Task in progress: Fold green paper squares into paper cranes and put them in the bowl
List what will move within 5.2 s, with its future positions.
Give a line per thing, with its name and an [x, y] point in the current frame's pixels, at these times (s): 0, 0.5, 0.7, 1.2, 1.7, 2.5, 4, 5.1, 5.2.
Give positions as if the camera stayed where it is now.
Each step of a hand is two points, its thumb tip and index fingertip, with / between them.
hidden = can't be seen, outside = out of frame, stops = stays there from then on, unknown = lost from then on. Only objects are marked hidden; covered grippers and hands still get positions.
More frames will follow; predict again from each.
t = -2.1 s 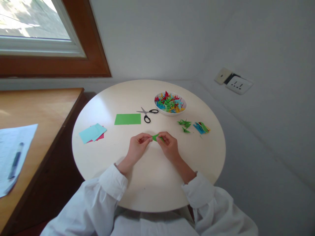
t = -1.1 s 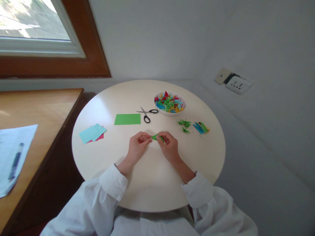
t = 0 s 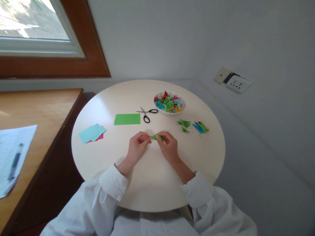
folded green paper crane: [156, 138] [155, 138] [155, 138] [156, 138] [155, 138] [152, 137] [149, 139] stops

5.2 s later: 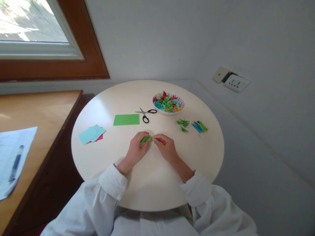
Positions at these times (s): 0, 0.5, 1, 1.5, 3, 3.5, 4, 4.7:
right hand: [153, 140]/[152, 140] [153, 139]/[152, 137] [153, 139]/[153, 138] [153, 139]/[153, 139] [154, 138]/[156, 137] [154, 138]/[156, 138] [156, 137]/[156, 136] [155, 137]/[156, 134]

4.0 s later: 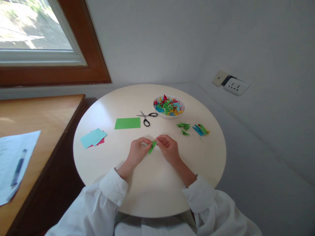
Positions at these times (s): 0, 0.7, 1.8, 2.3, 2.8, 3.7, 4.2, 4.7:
folded green paper crane: [153, 146] [153, 147] [154, 146] [153, 145] [153, 146] [153, 148] [155, 153] [157, 154]
left hand: [152, 143]/[152, 145] [153, 143]/[151, 144] [154, 144]/[151, 146] [153, 143]/[150, 144] [153, 144]/[151, 142] [153, 142]/[152, 147] [155, 147]/[154, 151] [156, 149]/[155, 154]

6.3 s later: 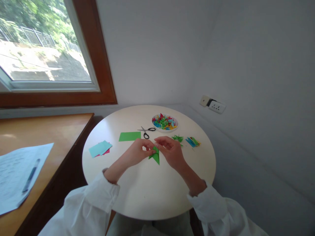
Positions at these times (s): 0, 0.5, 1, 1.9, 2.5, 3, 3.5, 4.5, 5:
folded green paper crane: [156, 155] [155, 155] [156, 158] [156, 158] [156, 153] [153, 148] [151, 144] [153, 143] [154, 145]
left hand: [155, 151]/[154, 153] [153, 151]/[153, 149] [155, 153]/[151, 149] [155, 156]/[152, 152] [155, 150]/[153, 153] [152, 145]/[150, 147] [149, 143]/[147, 145] [153, 147]/[152, 146] [153, 148]/[154, 149]
right hand: [155, 144]/[154, 142] [154, 145]/[153, 141] [154, 149]/[153, 142] [158, 148]/[155, 142] [160, 144]/[158, 142] [161, 143]/[159, 143] [156, 149]/[157, 148] [157, 147]/[156, 146] [156, 148]/[156, 149]

